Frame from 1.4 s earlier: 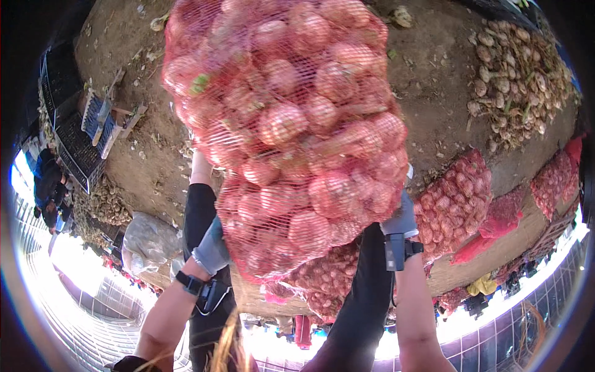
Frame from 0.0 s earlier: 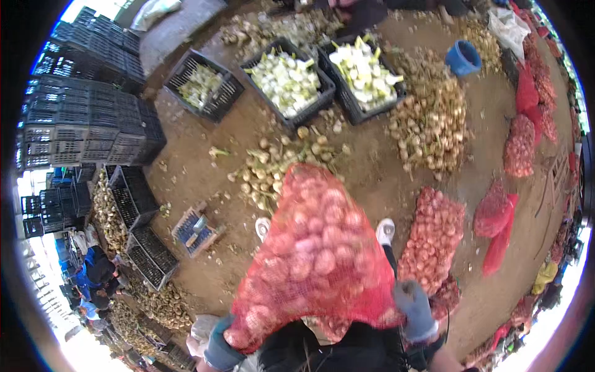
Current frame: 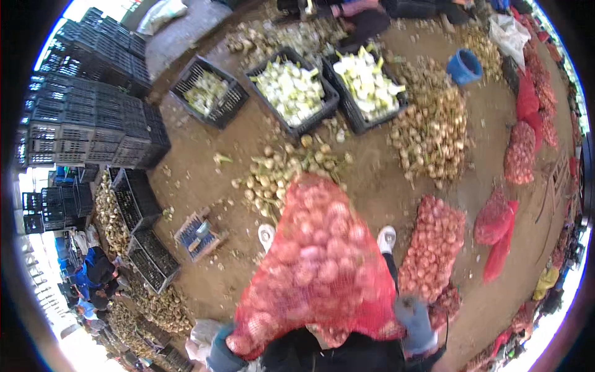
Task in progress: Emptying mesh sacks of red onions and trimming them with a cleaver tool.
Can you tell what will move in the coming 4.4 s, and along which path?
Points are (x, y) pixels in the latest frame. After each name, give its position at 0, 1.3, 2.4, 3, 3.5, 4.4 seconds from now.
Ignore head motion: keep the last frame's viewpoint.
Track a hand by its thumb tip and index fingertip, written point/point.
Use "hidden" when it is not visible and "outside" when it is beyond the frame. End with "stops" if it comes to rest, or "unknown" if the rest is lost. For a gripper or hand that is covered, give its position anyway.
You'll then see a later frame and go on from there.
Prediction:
red mesh onion sack: (316, 263) (310, 292) (310, 283) (301, 303) (333, 325) (299, 347)
left hand: (242, 343)/(235, 324) (236, 350)/(237, 337) (171, 297)/(185, 293) (193, 310)/(205, 298) (206, 333)/(212, 321) (163, 329)/(173, 318)
right hand: (395, 308)/(396, 307) (385, 303)/(389, 299) (378, 302)/(382, 300) (341, 330)/(354, 318) (366, 344)/(376, 331) (323, 354)/(337, 346)

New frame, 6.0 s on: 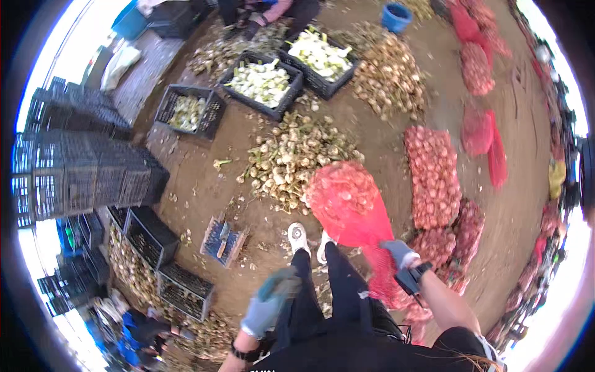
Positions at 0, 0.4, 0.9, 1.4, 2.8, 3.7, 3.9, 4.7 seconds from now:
red mesh onion sack: (353, 209) (357, 188) (329, 178) (350, 172) (388, 162) (321, 298) (295, 265) (333, 261)
left hand: (286, 287)/(288, 274) (213, 322)/(217, 318) (191, 287)/(196, 285) (203, 310)/(207, 308) (237, 343)/(238, 339) (317, 324)/(317, 300) (292, 301)/(301, 310) (343, 322)/(352, 308)
right hand: (376, 247)/(373, 242) (380, 199)/(369, 190) (339, 194)/(344, 186) (356, 173)/(351, 167) (451, 222)/(439, 218) outside (311, 359)/(314, 354) (372, 327)/(384, 305)

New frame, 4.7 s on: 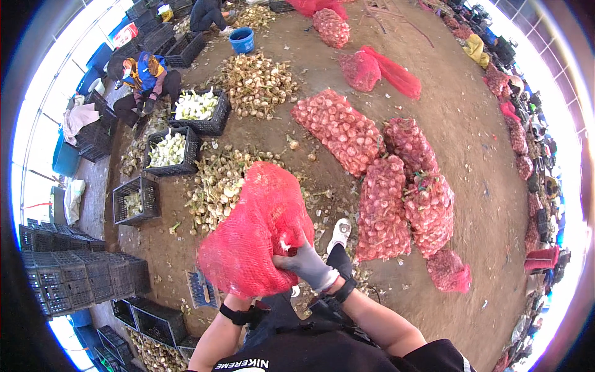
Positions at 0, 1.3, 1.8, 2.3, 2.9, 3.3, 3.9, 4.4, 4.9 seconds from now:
red mesh onion sack: (256, 232) (411, 49) (376, 76) stops
left hand: (260, 262)/(268, 250) (276, 228)/(275, 228) (284, 230)/(284, 229) (332, 185)/(334, 185) (347, 142)/(347, 147) (355, 140)/(357, 144) (354, 157)/(356, 161) (353, 160)/(354, 164) (355, 166)/(356, 169)
right hand: (281, 249)/(284, 225) (416, 87)/(412, 86) (379, 203)/(376, 204) (396, 188)/(393, 189) (388, 173)/(387, 177) (381, 165)/(379, 165) (386, 158)/(384, 157) (385, 149)/(379, 150) (377, 149)/(374, 151)

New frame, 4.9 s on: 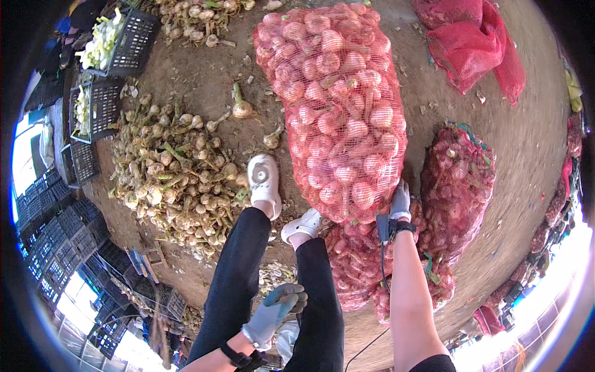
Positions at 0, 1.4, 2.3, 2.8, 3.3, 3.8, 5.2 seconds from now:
red mesh onion sack with green drawstring: (337, 110) (313, 149) (317, 166) (325, 134) (316, 146) (325, 147) (159, 189)
left hand: (294, 296)/(300, 290) (255, 299)/(260, 295) (243, 302)/(251, 297) (223, 295)/(233, 290) (238, 299)/(249, 295) (250, 303)/(260, 299) (200, 277)/(207, 270)
right hand: (401, 180)/(394, 175) (352, 209)/(358, 205) (370, 169)/(357, 167) (376, 188)/(367, 184) (353, 224)/(352, 221) (350, 223)/(356, 217) (164, 190)/(167, 185)

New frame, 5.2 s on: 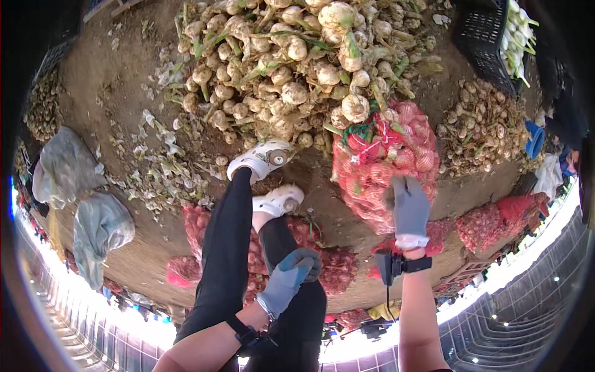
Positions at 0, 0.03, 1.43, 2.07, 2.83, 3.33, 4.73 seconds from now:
red mesh onion sack with green drawstring: (386, 166) (386, 166) (374, 176) (370, 168) (366, 173) (366, 176) (369, 181)
left hand: (311, 260)/(317, 255) (311, 259)/(317, 255) (309, 235)/(312, 227) (335, 148)/(331, 144) (291, 208)/(295, 207) (277, 151)/(285, 157) (301, 231)/(304, 216)
right hand: (385, 180)/(385, 178) (388, 174)/(391, 169) (364, 168)/(362, 159) (377, 147)/(387, 135) (369, 144)/(380, 131) (352, 159)/(358, 156) (345, 236)/(350, 232)

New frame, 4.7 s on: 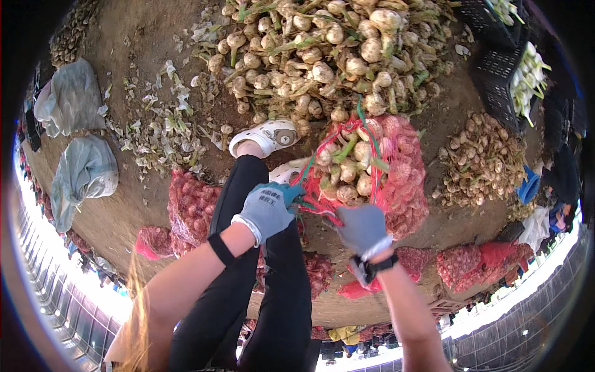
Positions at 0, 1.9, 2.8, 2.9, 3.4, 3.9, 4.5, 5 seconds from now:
red mesh onion sack with green drawstring: (369, 177) (386, 145) (386, 145) (386, 145) (386, 145) (386, 145) (386, 127) (328, 162)
left hand: (295, 205)/(300, 192) (320, 79)/(329, 47) (358, 232)/(354, 225) (357, 229)/(355, 221) (243, 223)/(243, 214) (333, 170)/(331, 162) (325, 136)/(333, 133) (294, 181)/(303, 176)
right hand: (337, 223)/(344, 219) (390, 287)/(417, 270) (414, 316)/(412, 312) (434, 309)/(431, 304) (528, 160)/(520, 150) (451, 135)/(438, 139) (438, 135)/(432, 129) (381, 142)/(370, 134)

